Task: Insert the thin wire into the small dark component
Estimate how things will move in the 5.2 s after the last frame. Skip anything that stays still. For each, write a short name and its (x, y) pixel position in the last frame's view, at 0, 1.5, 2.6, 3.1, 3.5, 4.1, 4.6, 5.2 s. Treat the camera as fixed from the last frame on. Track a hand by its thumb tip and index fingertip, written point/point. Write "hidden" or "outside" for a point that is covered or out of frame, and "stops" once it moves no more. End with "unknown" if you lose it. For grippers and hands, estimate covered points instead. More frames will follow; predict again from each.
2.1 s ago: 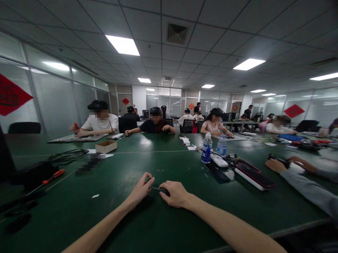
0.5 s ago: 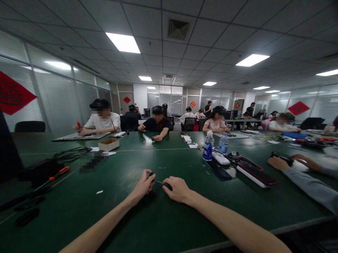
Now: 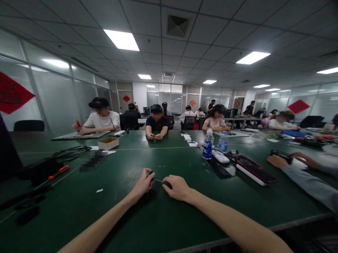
thin black-handled screwdriver: (164, 182) (164, 183) (163, 185) (163, 184) (162, 184) (163, 184) (165, 179) (181, 164)
right hand: (164, 186)/(164, 183) (164, 187)/(164, 183) (164, 188)/(161, 183) (163, 188)/(161, 184) (163, 188)/(160, 183) (163, 189)/(161, 182) (166, 182)/(164, 178) (177, 168)/(175, 170)

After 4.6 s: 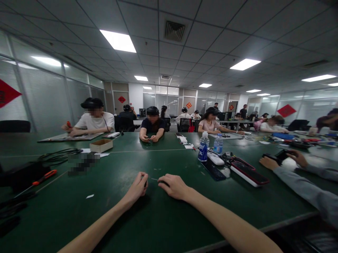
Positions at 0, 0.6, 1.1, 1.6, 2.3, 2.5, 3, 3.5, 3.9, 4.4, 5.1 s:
thin black-handled screwdriver: (161, 181) (177, 166) (161, 187) (160, 185) (158, 189) (159, 187) (159, 187) (159, 188) (159, 188) (158, 188) (160, 185)
right hand: (162, 184)/(160, 180) (173, 170)/(171, 172) (160, 190)/(159, 189) (159, 189)/(158, 186) (158, 193)/(156, 190) (159, 191)/(157, 188) (159, 192)/(157, 188) (159, 192)/(157, 188) (159, 193)/(157, 189) (159, 192)/(157, 188) (161, 188)/(159, 187)

